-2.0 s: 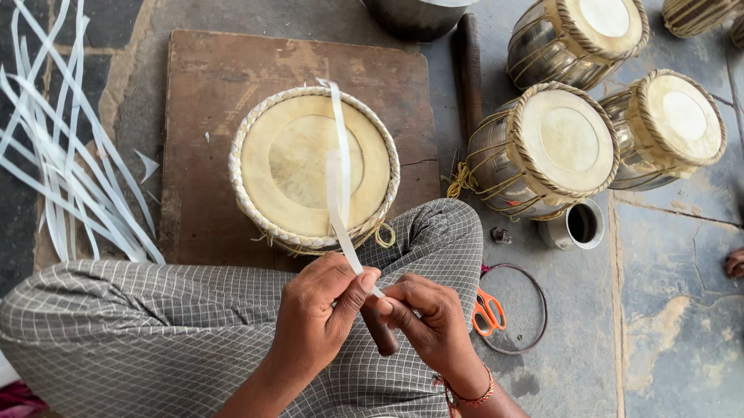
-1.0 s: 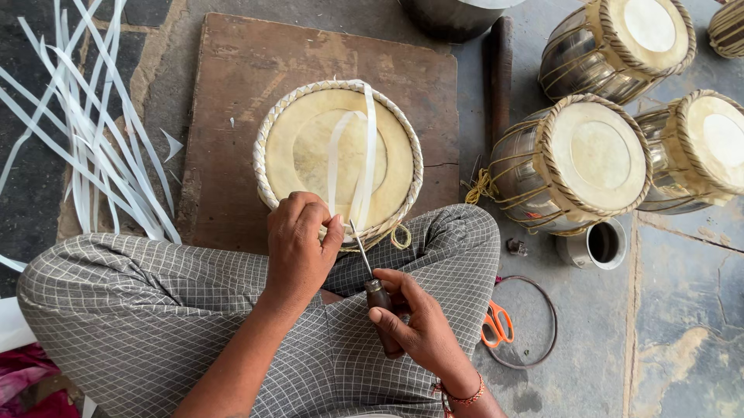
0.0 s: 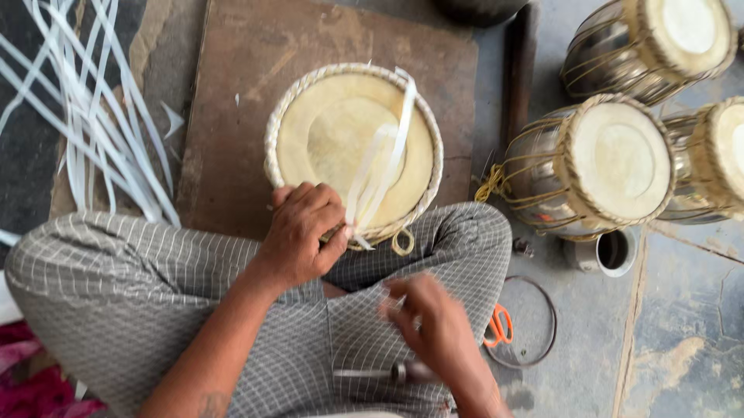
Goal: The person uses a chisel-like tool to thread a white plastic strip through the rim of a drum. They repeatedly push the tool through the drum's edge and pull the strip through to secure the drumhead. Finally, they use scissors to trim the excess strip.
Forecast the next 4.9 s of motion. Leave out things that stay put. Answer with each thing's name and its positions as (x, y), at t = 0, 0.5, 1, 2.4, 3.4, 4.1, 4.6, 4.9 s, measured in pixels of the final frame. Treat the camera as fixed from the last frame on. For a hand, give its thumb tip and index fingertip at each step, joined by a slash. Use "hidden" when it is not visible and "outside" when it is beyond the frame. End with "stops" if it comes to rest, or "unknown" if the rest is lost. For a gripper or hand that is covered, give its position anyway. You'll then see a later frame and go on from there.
tabla drum with white braided rim: (353, 154) (349, 148) (352, 145) (343, 136) (345, 138) (350, 163) (344, 163) (355, 160)
wooden-handled awl: (405, 373) (405, 373) (405, 373) (428, 113) (408, 290) (363, 329) stops
white plastic strip: (386, 168) (370, 238) (361, 225) (366, 208) (370, 204) (377, 275) (427, 276) (371, 276)
left hand: (348, 230)/(343, 225) (339, 233)/(348, 206) (346, 234)/(343, 221) (352, 237)/(345, 220) (357, 231)/(351, 224) (393, 200)/(391, 196) (360, 210)/(345, 197) (398, 294)/(394, 277)
right hand: (380, 312)/(395, 303) (466, 289)/(447, 287) (370, 264)/(360, 279) (511, 113)/(513, 86) (417, 338)/(430, 295) (418, 293)/(397, 288) (468, 341)/(448, 340) (398, 333)/(386, 327)

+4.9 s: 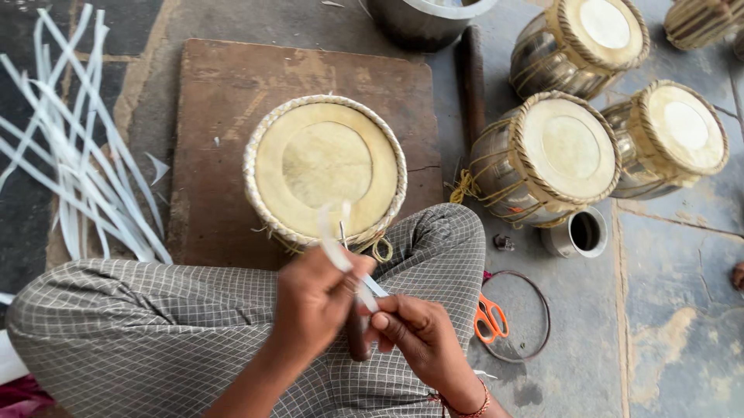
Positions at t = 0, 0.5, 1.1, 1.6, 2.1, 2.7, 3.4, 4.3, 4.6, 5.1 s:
tabla drum with white braided rim: (325, 174) (325, 174) (325, 174) (325, 174) (320, 158) (326, 153) (326, 156) (320, 148) (322, 153) (324, 162)
wooden-handled awl: (357, 327) (354, 312) (352, 299) (352, 299) (336, 313) (369, 371) stops
white plastic strip: (349, 267) (357, 258) (343, 189) (341, 188) (342, 200) (343, 241) (339, 244) (352, 260) (348, 261) (368, 82)
left hand: (370, 276)/(368, 264) (397, 311)/(391, 294) (327, 210)/(313, 215) (327, 208)/(314, 213) (344, 216)/(333, 215) (335, 230)/(332, 225) (331, 230)/(329, 226) (321, 235)/(324, 230) (328, 230)/(326, 222) (349, 170)/(329, 173)
right hand: (379, 319)/(369, 316) (388, 308)/(393, 300) (345, 309)/(357, 277) (341, 308)/(352, 278) (347, 277)/(333, 270) (369, 284)/(374, 284) (346, 253)/(339, 263) (358, 249)/(355, 269) (347, 272)/(339, 278) (465, 246)/(456, 246)

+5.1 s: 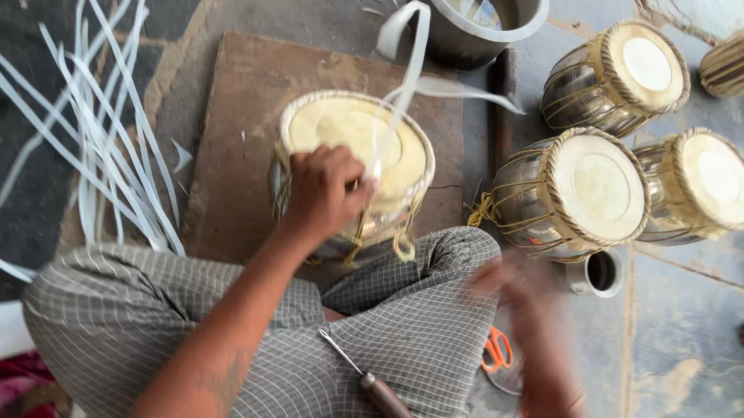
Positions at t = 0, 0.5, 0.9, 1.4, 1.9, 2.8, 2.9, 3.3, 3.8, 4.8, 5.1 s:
tabla drum with white braided rim: (352, 172) (356, 146) (351, 150) (349, 150) (350, 151) (350, 164) (343, 167) (339, 176) stops
wooden-handled awl: (372, 385) (440, 274) (458, 267) (452, 261) (435, 247) (385, 293) stops
white plastic strip: (407, 93) (389, 92) (384, 135) (384, 138) (382, 139) (354, 148) (344, 154) (430, 345) (480, 233) (450, 265) (404, 293)
left hand: (377, 181)/(356, 183) (375, 139)/(365, 135) (365, 200)/(360, 197) (364, 203)/(361, 199) (364, 202)/(360, 199) (368, 227)/(357, 228) (365, 216)/(356, 215) (400, 294)/(416, 278) (363, 245)/(323, 243) (421, 335)/(423, 307) (423, 341)/(425, 314)
right hand: (491, 273)/(480, 271) (440, 302)/(446, 265) (459, 278)/(454, 236) (455, 279)/(446, 237) (432, 265)/(430, 231) (389, 346)/(392, 312) (382, 367)/(383, 339) (423, 296)/(396, 317) (482, 317)/(463, 308) (418, 344)/(401, 340) (422, 339)/(419, 334)

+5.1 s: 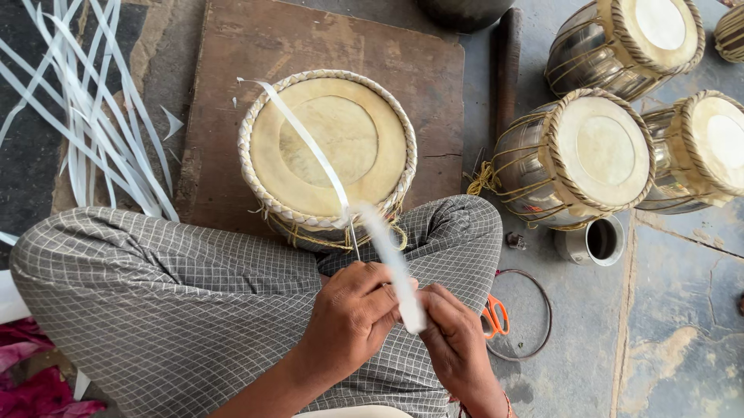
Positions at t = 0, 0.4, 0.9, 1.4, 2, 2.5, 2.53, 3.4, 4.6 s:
tabla drum with white braided rim: (328, 158) (328, 158) (328, 158) (328, 158) (324, 148) (334, 150) (334, 148) (323, 141) (325, 138)
wooden-handled awl: (355, 246) (355, 246) (361, 287) (357, 283) (356, 285) (397, 353) (393, 363) (406, 366) (406, 366)
white plastic strip: (393, 267) (313, 148) (291, 152) (297, 161) (314, 161) (369, 163) (372, 164) (382, 268) (356, 256)
left hand: (411, 312)/(413, 286) (346, 220)/(338, 213) (339, 206)/(329, 211) (338, 205)/(327, 208) (346, 207)/(334, 209) (356, 221)/(353, 215) (355, 221)/(353, 214) (331, 226)/(328, 220) (334, 227)/(338, 211)
right hand: (412, 312)/(409, 308) (395, 293)/(392, 283) (368, 297)/(373, 276) (353, 297)/(357, 261) (347, 302)/(356, 258) (406, 377)/(393, 354) (400, 381)/(389, 358) (441, 308)/(443, 287) (340, 242)/(352, 246)

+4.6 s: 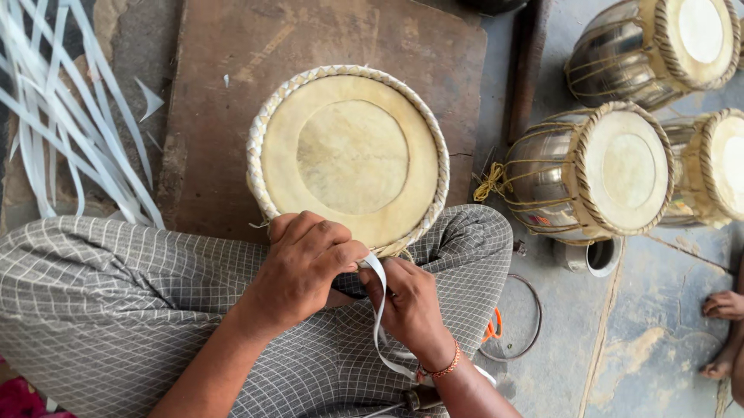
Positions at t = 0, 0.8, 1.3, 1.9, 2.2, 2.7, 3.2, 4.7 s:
tabla drum with white braided rim: (348, 160) (366, 149) (356, 135) (355, 121) (353, 119) (355, 118) (363, 115) (356, 166)
wooden-handled awl: (418, 399) (446, 373) (440, 231) (427, 224) (429, 224) (424, 215) (385, 222) (382, 300)
white plastic strip: (379, 296) (400, 244) (407, 170) (400, 155) (401, 155) (401, 169) (394, 154) (380, 263)
left hand: (358, 267)/(364, 251) (397, 136)/(373, 144) (389, 130)/(381, 120) (414, 153)/(379, 115) (416, 155)/(377, 115) (411, 159)/(372, 120) (413, 162)/(378, 139) (391, 240)/(389, 215)
right hand: (359, 274)/(371, 278) (447, 381)/(434, 344) (428, 248)/(444, 206) (434, 230)/(429, 199) (439, 228)/(426, 199) (435, 215)/(417, 192) (375, 234)/(390, 199) (405, 224)/(395, 220)

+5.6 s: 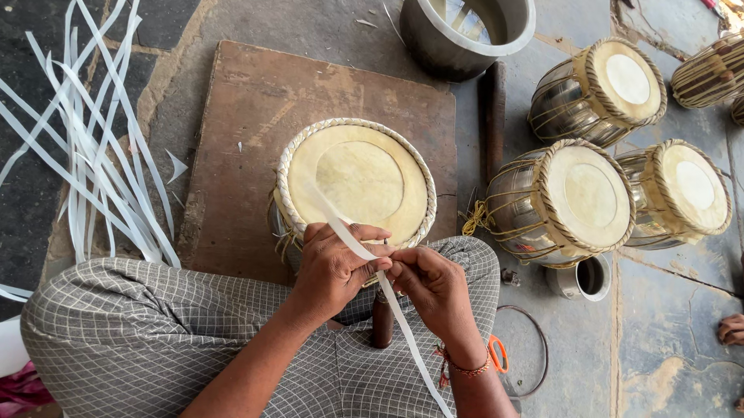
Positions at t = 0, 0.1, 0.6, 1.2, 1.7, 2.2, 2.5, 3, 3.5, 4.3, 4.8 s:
tabla drum with white braided rim: (353, 197) (353, 197) (353, 197) (353, 197) (353, 197) (353, 197) (340, 183) (332, 192) (347, 202) (349, 200) (358, 196)
wooden-handled awl: (382, 310) (382, 310) (382, 310) (382, 310) (382, 310) (382, 310) (365, 297) (414, 354) (408, 379) outside outside
white plastic strip: (374, 265) (373, 264) (380, 266) (377, 255) (377, 262) (380, 260) (370, 263) (365, 237) (393, 284) (419, 294) (386, 271)
left hand: (390, 265)/(390, 254) (390, 264)/(389, 255) (380, 243)/(377, 236) (386, 245)/(379, 240) (379, 239)/(374, 231) (390, 241)/(378, 234) (372, 222)/(370, 208) (355, 194)/(358, 182) (372, 278)/(384, 260) (378, 271)/(378, 255) (375, 275)/(387, 265)
right hand: (390, 267)/(391, 264) (392, 267)/(393, 263) (402, 246)/(406, 241) (390, 249)/(390, 236) (395, 244)/(392, 236) (400, 248)/(405, 241) (367, 311)/(362, 281) (413, 386)/(411, 339) (417, 376)/(416, 369) (455, 334)/(457, 320) (383, 280)/(390, 282)

